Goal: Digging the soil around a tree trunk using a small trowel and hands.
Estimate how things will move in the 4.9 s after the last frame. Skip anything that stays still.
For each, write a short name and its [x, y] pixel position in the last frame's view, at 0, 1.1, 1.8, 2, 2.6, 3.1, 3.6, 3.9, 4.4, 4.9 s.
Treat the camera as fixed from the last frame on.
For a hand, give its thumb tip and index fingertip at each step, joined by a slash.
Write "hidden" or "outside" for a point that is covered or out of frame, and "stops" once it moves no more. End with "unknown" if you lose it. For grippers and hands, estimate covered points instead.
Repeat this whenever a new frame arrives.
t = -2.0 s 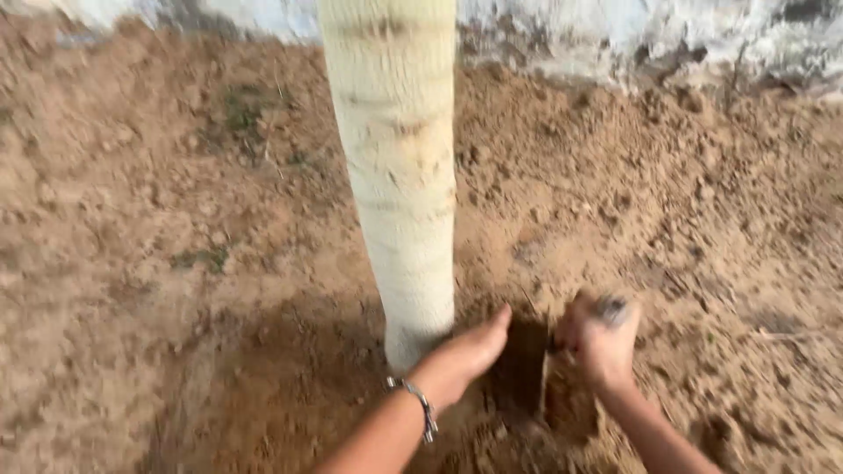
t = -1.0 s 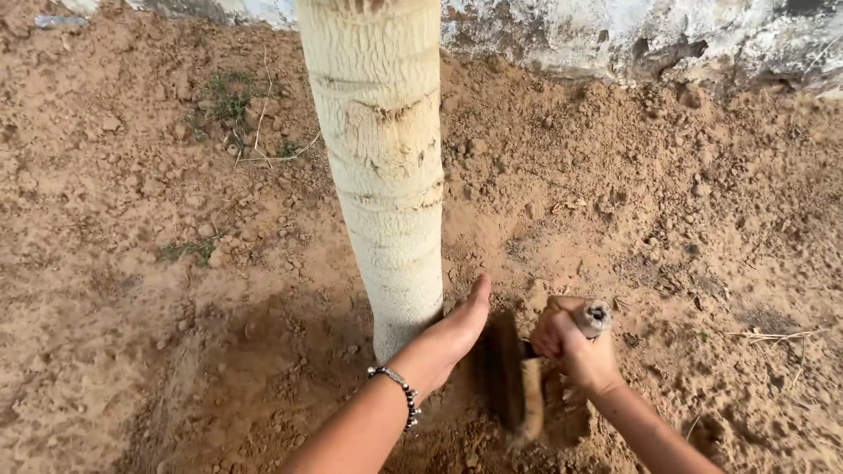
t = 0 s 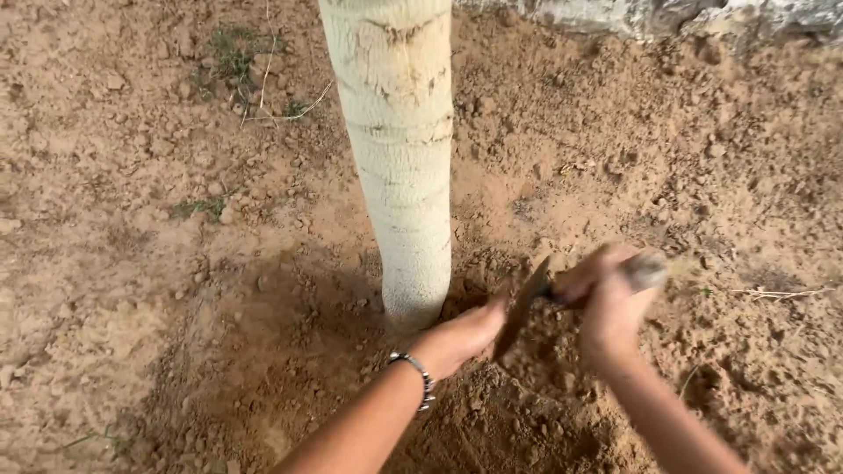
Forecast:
small metal trowel with wooden handle: [553, 295] [653, 332] [638, 316] stops
left hand: [501, 289]/[499, 304] [480, 340]/[470, 339] [335, 305]/[348, 312] [193, 323]/[196, 311] [188, 356]/[136, 360] [208, 340]/[168, 323] [217, 436]/[163, 423] [286, 419]/[242, 395] [427, 425]/[389, 391] [450, 419]/[430, 403]
right hand: [600, 253]/[594, 280] [577, 265]/[585, 283] [353, 400]/[347, 369] [301, 371]/[304, 328] [275, 291]/[303, 260] [232, 332]/[265, 294] [269, 420]/[275, 388] [334, 441]/[320, 399] [446, 445]/[421, 410] [491, 347]/[477, 348]

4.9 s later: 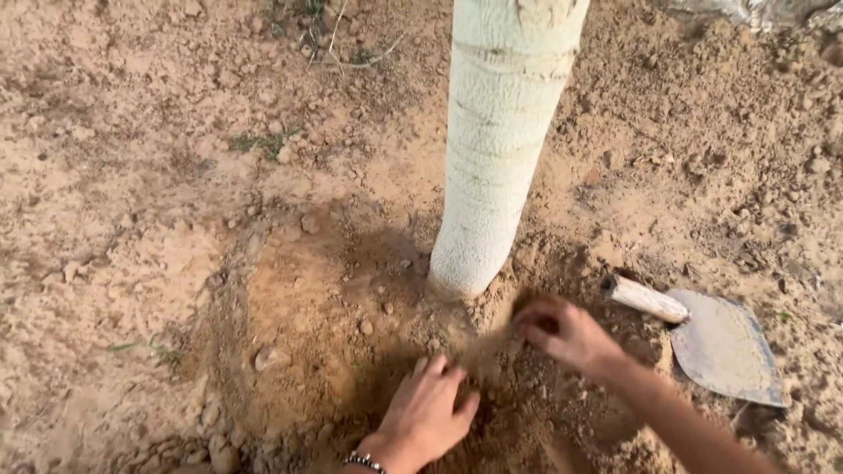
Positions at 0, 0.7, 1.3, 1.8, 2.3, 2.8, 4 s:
left hand: [474, 398]/[454, 378] [448, 445]/[438, 446] outside/[393, 438] [241, 272]/[225, 246] [232, 205]/[210, 179] [236, 221]/[286, 191] [246, 237]/[276, 204]
right hand: [528, 334]/[512, 333] [464, 442]/[456, 441] [443, 463]/[428, 427] [327, 393]/[331, 348] [320, 236]/[339, 185] [380, 251]/[373, 221] [338, 257]/[353, 242]

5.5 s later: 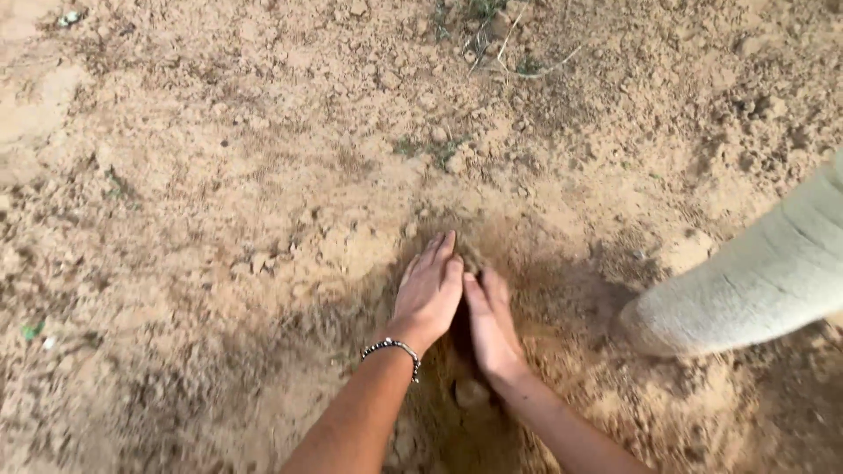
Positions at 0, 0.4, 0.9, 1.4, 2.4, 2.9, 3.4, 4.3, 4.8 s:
left hand: [454, 263]/[444, 232] [423, 296]/[399, 261] [434, 253]/[427, 224] [437, 311]/[413, 279] [418, 359]/[389, 319] [386, 341]/[366, 302] [407, 448]/[369, 398] [494, 442]/[439, 398] [570, 411]/[535, 372]
right hand: [469, 279]/[477, 259] [486, 287]/[496, 253] [457, 276]/[466, 249] [457, 327]/[459, 290] [447, 376]/[440, 315] [418, 465]/[418, 389] outside/[433, 426] outside/[511, 417] outside/[567, 458]

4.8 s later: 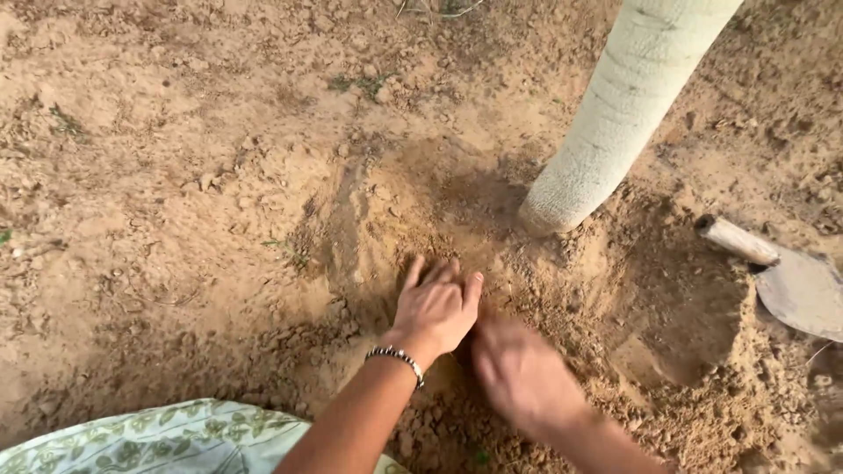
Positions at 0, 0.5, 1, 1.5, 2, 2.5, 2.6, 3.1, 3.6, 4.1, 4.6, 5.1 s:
left hand: [476, 258]/[456, 249] [505, 315]/[477, 331] [559, 369]/[526, 343] [597, 417]/[565, 344] [667, 438]/[644, 361] [665, 396]/[629, 341] [678, 382]/[634, 322] [612, 347]/[586, 304] [562, 362]/[560, 334] [436, 341]/[450, 314] [350, 239]/[319, 218] [361, 220]/[328, 206]
right hand: [475, 332]/[479, 303] [535, 357]/[530, 325] [574, 370]/[569, 334] [633, 384]/[635, 341] [672, 395]/[662, 362] [714, 393]/[728, 344] [748, 391]/[773, 346] [643, 333]/[660, 282] [577, 353]/[569, 334] [463, 322]/[464, 300] [438, 257]/[440, 224] [404, 229]/[417, 209]

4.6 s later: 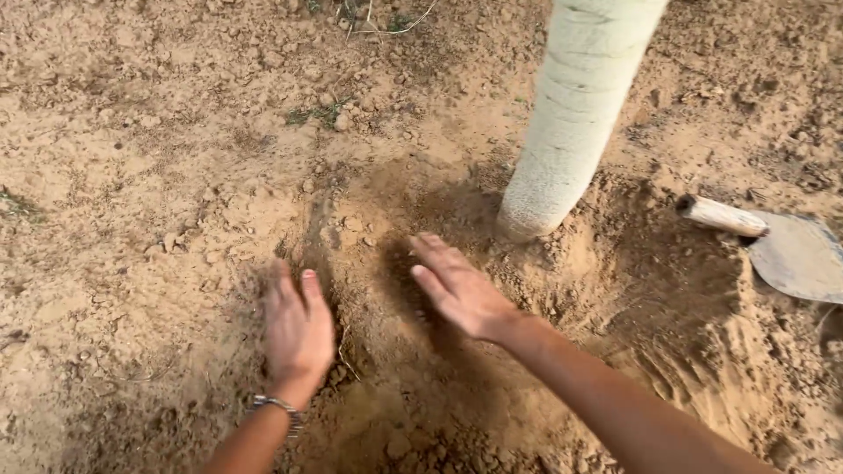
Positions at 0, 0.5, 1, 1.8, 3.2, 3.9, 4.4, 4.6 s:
left hand: [321, 270]/[288, 252] [331, 248]/[296, 238] [354, 279]/[327, 252] [401, 313]/[353, 277] [364, 235]/[340, 193] [319, 223]/[296, 201] [312, 217]/[307, 204] [338, 208]/[310, 195]
right hand: [412, 276]/[411, 240] [377, 250]/[390, 227] [368, 285]/[365, 243] [465, 317]/[457, 275] [392, 278]/[398, 239] [351, 214]/[375, 193] [341, 227]/[338, 181] [378, 203]/[406, 176]

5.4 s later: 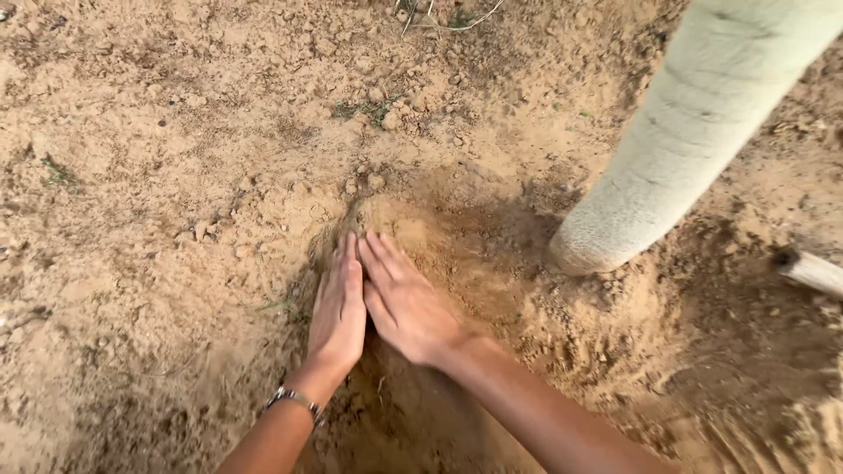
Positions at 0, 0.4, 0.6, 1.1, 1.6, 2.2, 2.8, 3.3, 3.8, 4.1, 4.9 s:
left hand: [346, 254]/[346, 227] [367, 309]/[344, 268] [395, 321]/[377, 272] [447, 358]/[452, 307] [494, 363]/[486, 325] [651, 444]/[645, 416] [791, 415]/[719, 356] outside/[812, 356] outside/[797, 451] outside/[689, 444] [463, 337]/[450, 289]
right hand: [367, 286]/[369, 237] [386, 407]/[386, 334] [403, 413]/[414, 340] [455, 433]/[470, 358] [527, 385]/[520, 376] [730, 468]/[686, 433] outside outside outside outside [539, 379]/[594, 356]

